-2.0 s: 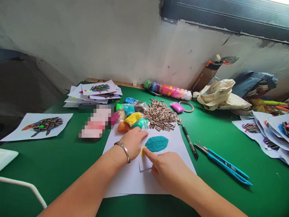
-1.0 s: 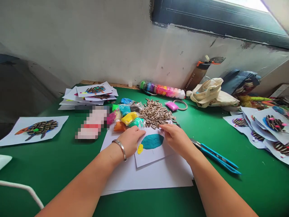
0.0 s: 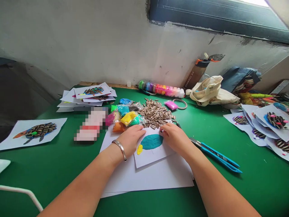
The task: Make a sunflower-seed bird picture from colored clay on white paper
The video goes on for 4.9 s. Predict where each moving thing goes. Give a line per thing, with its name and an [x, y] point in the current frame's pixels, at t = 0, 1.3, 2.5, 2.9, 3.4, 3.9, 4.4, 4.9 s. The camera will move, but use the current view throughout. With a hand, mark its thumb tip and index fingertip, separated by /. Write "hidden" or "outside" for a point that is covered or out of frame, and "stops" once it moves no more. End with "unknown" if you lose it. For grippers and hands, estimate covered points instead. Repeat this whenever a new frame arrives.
left hand: [139, 137]/[147, 134] [139, 142]/[148, 134] [140, 143]/[147, 134] [139, 141]/[148, 133] [140, 141]/[148, 134] [138, 140]/[148, 134] [139, 137]/[147, 134] [138, 136]/[147, 133]
right hand: [164, 131]/[160, 133] [152, 152]/[142, 153] [150, 151]/[142, 151] [149, 150]/[140, 149] [149, 150]/[141, 149] [155, 146]/[142, 143] [163, 132]/[157, 133] [166, 131]/[160, 127]

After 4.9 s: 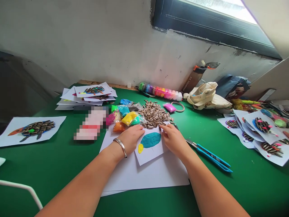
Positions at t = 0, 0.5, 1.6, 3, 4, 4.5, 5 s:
left hand: [138, 137]/[146, 134] [140, 131]/[146, 130] [138, 136]/[140, 138] [138, 135]/[142, 136] stops
right hand: [164, 132]/[159, 128] [164, 134]/[160, 129] [141, 139]/[138, 143] [138, 142]/[136, 147] [142, 140]/[140, 146] [139, 142]/[135, 146] [140, 143]/[136, 147]

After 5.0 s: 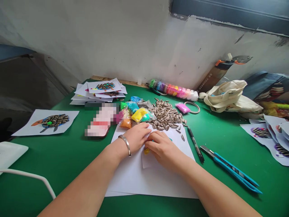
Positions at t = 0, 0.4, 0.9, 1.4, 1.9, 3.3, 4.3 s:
left hand: [148, 136]/[152, 138] [148, 136]/[152, 137] [149, 133]/[152, 134] [147, 143]/[150, 137] [146, 143]/[150, 137] [148, 136]/[152, 133] [140, 162]/[144, 146]
right hand: [149, 145]/[145, 148] [172, 134]/[168, 137] [176, 137]/[172, 139] [155, 150]/[150, 155] [154, 150]/[148, 152] [168, 137]/[164, 139] [155, 147]/[149, 150]

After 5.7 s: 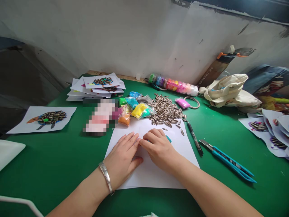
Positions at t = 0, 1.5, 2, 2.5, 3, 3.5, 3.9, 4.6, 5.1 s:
single striped sunflower seed: hidden hidden [151, 135] [155, 131] [162, 131] stops
left hand: [139, 156]/[142, 141] [139, 156]/[143, 140] [141, 158]/[144, 139] [141, 159]/[145, 141] [142, 159]/[142, 139] [145, 155]/[143, 138] [145, 155]/[144, 136] [146, 153]/[146, 135] [146, 153]/[147, 137]
right hand: [146, 143]/[142, 145] [146, 144]/[143, 146] [156, 132]/[151, 135] [159, 130]/[155, 132] [167, 131]/[162, 133] stops

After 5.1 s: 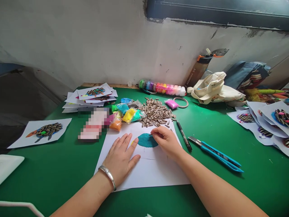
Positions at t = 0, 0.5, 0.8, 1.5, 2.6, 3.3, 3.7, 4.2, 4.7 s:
single striped sunflower seed: [150, 134] [151, 134] [151, 133] [155, 131] [154, 131] hidden hidden [149, 137] [158, 132]
right hand: [155, 134]/[151, 135] [155, 134]/[151, 135] [156, 132]/[152, 133] [158, 130]/[155, 130] [157, 130]/[155, 131] [141, 142]/[137, 145] [142, 141]/[138, 144] [153, 136]/[150, 138] [161, 131]/[159, 133]

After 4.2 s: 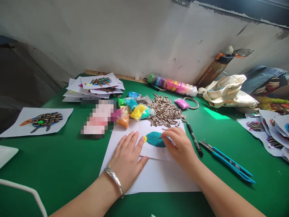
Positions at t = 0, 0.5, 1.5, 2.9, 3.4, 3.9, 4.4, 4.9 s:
single striped sunflower seed: [160, 137] [169, 132] [168, 134] hidden hidden hidden hidden hidden
left hand: [145, 155]/[145, 138] [147, 157]/[147, 138] [153, 151]/[148, 134] [151, 149]/[149, 134] [151, 149]/[149, 134] [151, 152]/[148, 136] [146, 150]/[151, 142] [127, 127]/[121, 111]
right hand: [165, 137]/[161, 138] [173, 132]/[170, 133] [172, 133]/[168, 134] [177, 129]/[174, 129] [170, 128]/[166, 127] [168, 118]/[164, 119] [148, 99]/[148, 102] [154, 99]/[152, 101]

